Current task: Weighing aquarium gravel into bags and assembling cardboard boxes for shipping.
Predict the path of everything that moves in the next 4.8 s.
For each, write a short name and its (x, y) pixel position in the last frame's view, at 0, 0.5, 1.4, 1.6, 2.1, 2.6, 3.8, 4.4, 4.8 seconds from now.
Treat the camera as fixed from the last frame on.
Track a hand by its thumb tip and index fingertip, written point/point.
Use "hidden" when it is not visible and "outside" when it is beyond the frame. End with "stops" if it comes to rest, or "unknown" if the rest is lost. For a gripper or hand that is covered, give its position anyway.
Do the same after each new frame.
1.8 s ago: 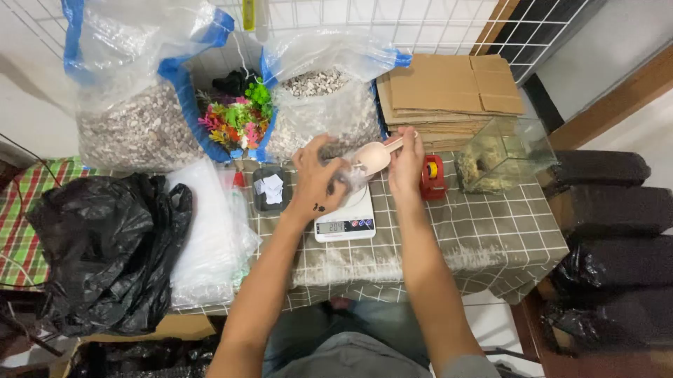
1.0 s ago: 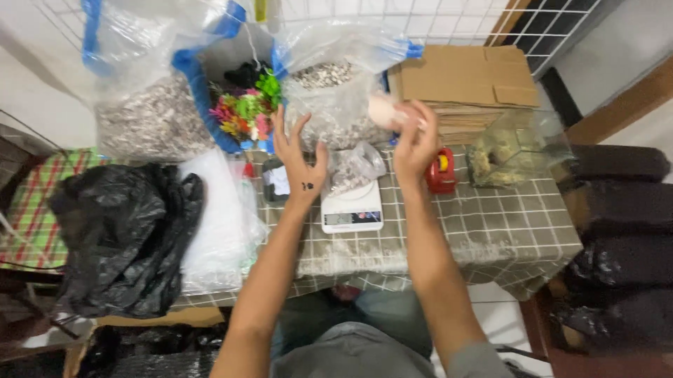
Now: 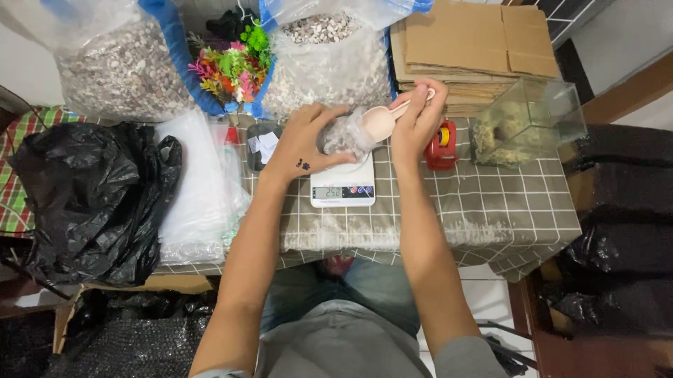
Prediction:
pale pink plastic scoop: (388, 118) (371, 123) (381, 115) (387, 109) (352, 21) (403, 104) (366, 114) (384, 112) (385, 104)
left hand: (357, 161)/(350, 108) (357, 163)/(350, 104) (355, 138)/(348, 124) (330, 119)/(323, 126) (320, 110)/(325, 104) (313, 104)/(325, 104) (330, 120)/(344, 103) (319, 119)/(323, 135) (301, 119)/(321, 118)
right hand: (427, 88)/(420, 82) (395, 93)/(389, 93) (420, 89)/(413, 86) (436, 86)/(426, 83) (363, 30)/(359, 19) (462, 89)/(439, 85) (398, 81)/(383, 93) (438, 85)/(417, 89) (444, 84)/(422, 84)

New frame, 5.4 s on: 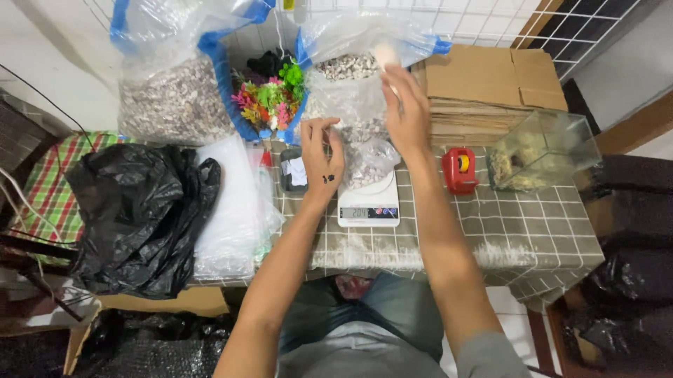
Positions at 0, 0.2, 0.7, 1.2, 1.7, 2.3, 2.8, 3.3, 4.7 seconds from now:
pale pink plastic scoop: (388, 61) (409, 109) (404, 140) (401, 143) (399, 143) (408, 140) (388, 75) (437, 121) (393, 141)
left hand: (331, 129)/(339, 122) (331, 132)/(341, 122) (354, 151)/(370, 135) (382, 183)/(379, 131) (382, 179)/(381, 135) (373, 164)/(366, 160) (328, 138)/(305, 137) (333, 131)/(317, 119) (369, 151)/(381, 130)
right hand: (387, 86)/(379, 75) (451, 109)/(439, 99) (446, 108)/(426, 110) (435, 111)/(420, 111) (429, 114)/(415, 118) (449, 113)/(435, 114) (408, 80)/(406, 76) (488, 106)/(497, 92) (414, 114)/(410, 107)

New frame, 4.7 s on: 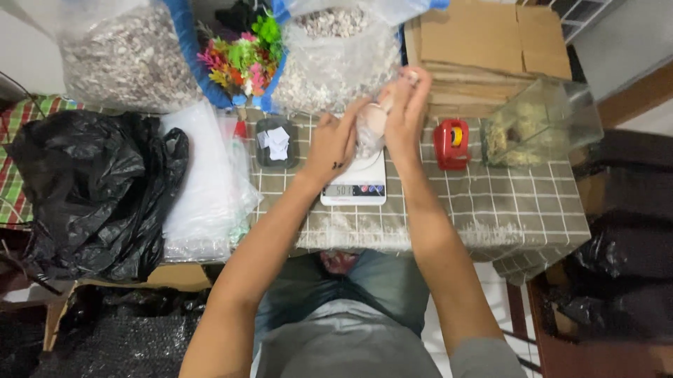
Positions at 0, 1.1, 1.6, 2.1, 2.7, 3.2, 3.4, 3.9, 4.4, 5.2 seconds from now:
pale pink plastic scoop: (381, 112) (398, 93) (383, 45) (412, 98) (421, 100) (432, 99) (432, 102) (408, 114) (397, 118) (410, 112)
small clear plastic bag of gravel: (368, 133) (366, 137) (362, 140) stops
left hand: (354, 122)/(367, 99) (354, 116)/(353, 119) (337, 105)/(340, 98) (344, 111)/(349, 105) (356, 120)/(363, 118) (348, 116)/(355, 101) (346, 113)/(354, 107) (361, 131)/(375, 109) (359, 167)/(354, 109) (359, 138)/(357, 132)
right hand: (405, 81)/(400, 72) (456, 78)/(449, 72) (394, 67)/(389, 54) (459, 100)/(459, 81) (469, 105)/(460, 92) (493, 108)/(484, 93) (492, 102)/(488, 84) (456, 95)/(445, 79) (440, 99)/(425, 90) (460, 100)/(453, 93)

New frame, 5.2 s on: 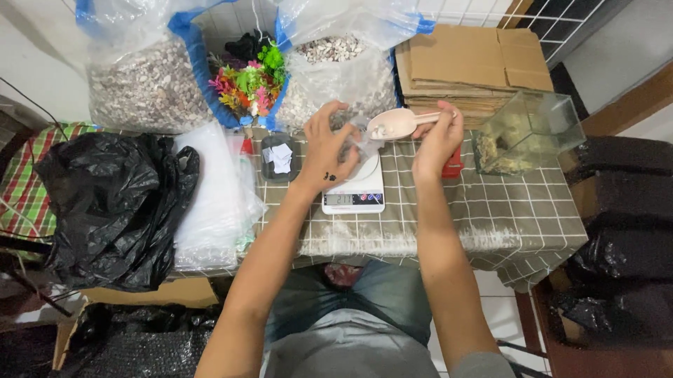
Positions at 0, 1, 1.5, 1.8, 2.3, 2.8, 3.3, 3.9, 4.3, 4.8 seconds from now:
pale pink plastic scoop: (403, 123) (421, 108) (394, 121) (388, 122) (389, 128) (382, 130) (404, 122) (404, 62) (403, 83) (424, 119)
left hand: (355, 147)/(353, 141) (324, 124)/(331, 115) (341, 134)/(347, 125) (355, 151)/(354, 125) (363, 169)/(360, 121) (365, 167)/(359, 118) (348, 129)/(344, 122) (317, 116)/(309, 142) (341, 121)/(331, 131) (378, 133)/(369, 129)
right hand: (448, 110)/(442, 104) (479, 105)/(462, 96) (448, 96)/(424, 100) (413, 96)/(409, 99) (414, 97)/(406, 102) (402, 101)/(392, 109) (439, 98)/(426, 104) (437, 52)/(436, 52) (426, 84)/(422, 76) (469, 112)/(448, 110)

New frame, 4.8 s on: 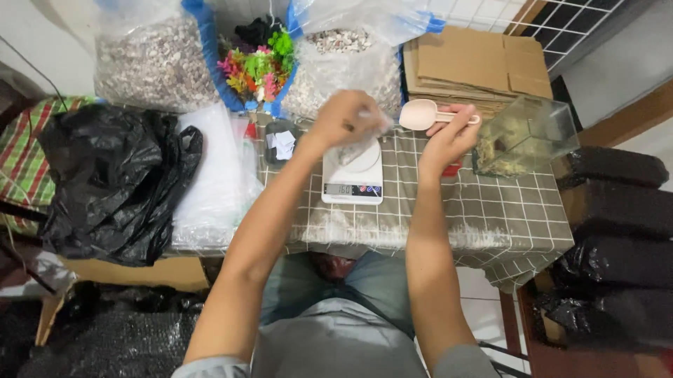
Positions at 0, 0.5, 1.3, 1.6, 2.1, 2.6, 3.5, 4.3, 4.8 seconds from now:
pale pink plastic scoop: (429, 116) (432, 117) (439, 117) (438, 112) (437, 107) (412, 121) (392, 129) (436, 125) (437, 114)
small clear plastic bag of gravel: (357, 142) (354, 131) (372, 142) (372, 142) (372, 142) (368, 144) (368, 137) stops
left hand: (384, 125)/(375, 121) (369, 101)/(359, 102) (318, 99)/(327, 93) (330, 103)/(339, 100) (367, 91)/(364, 107) (375, 105)/(372, 112) (360, 159)/(367, 112) (321, 99)/(327, 94) (328, 105)/(336, 99)
right hand: (472, 111)/(453, 108) (476, 109)/(455, 110) (485, 115)/(464, 111) (487, 113)/(470, 107) (487, 114)/(470, 107) (463, 123)/(445, 120) (426, 112)/(411, 117) (491, 131)/(473, 129) (488, 125)/(473, 121)

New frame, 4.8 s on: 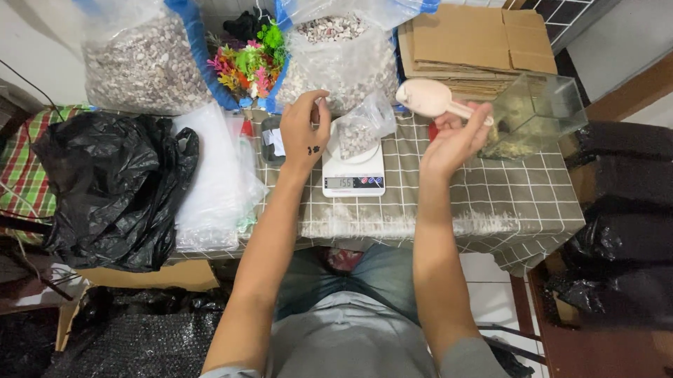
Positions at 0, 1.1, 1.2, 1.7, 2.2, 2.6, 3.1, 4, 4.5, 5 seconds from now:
pale pink plastic scoop: (435, 101) (396, 112) (395, 113) (393, 116) (390, 117) (405, 108) (429, 96) (385, 49) (424, 100) (429, 98)
left hand: (322, 99)/(330, 93) (360, 124)/(361, 122) (357, 120)/(359, 103) (363, 148)/(357, 104) (362, 145)/(356, 108) (361, 141)/(357, 107) (299, 93)/(298, 80) (320, 109)/(323, 89) (336, 114)/(348, 102) (373, 135)/(370, 99)
right hand: (489, 110)/(473, 107) (444, 88)/(424, 89) (437, 90)/(419, 92) (429, 90)/(411, 94) (425, 88)/(411, 93) (451, 91)/(435, 93) (483, 97)/(464, 95) (392, 57)/(386, 46) (469, 87)/(450, 81) (479, 87)/(466, 76)

